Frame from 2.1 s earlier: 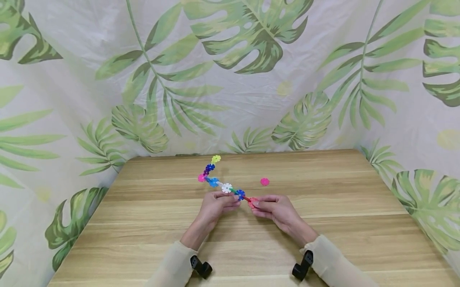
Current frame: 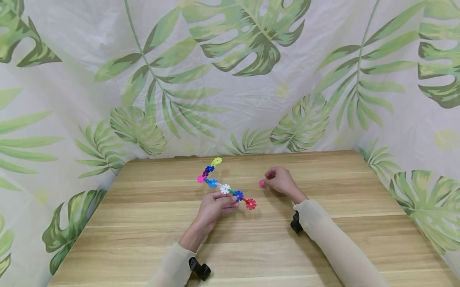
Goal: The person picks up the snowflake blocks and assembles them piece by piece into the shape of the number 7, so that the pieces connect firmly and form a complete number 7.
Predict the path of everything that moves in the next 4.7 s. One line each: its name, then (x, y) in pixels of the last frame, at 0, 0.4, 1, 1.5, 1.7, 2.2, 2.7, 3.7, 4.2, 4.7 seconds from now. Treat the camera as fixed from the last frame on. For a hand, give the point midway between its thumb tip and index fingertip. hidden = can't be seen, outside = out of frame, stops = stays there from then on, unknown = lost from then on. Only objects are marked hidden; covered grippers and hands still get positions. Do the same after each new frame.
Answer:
pink snowflake block: (262, 183) (263, 184) (262, 184) (263, 183) (264, 183) (261, 191) (261, 202) (256, 203) stops
right hand: (256, 179) (253, 180) (253, 183) (254, 183) (254, 183) (252, 193) (253, 204) (248, 206) stops

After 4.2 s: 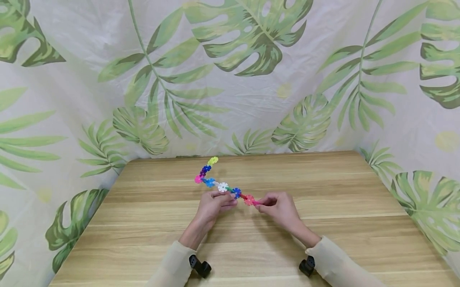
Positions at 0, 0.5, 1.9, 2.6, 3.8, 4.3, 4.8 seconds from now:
multicolored snowflake block chain: (223, 187) (222, 188) (227, 187) (243, 195) (251, 190) (255, 194) (257, 204)
pink snowflake block: (257, 203) (256, 202) (256, 207) (267, 232) (249, 232) (254, 241) (260, 252)
left hand: (225, 194) (225, 194) (229, 195) (241, 207) (240, 205) (225, 184) (219, 169)
right hand: (248, 205) (247, 204) (249, 204) (238, 190) (242, 187) (246, 193) (248, 201)

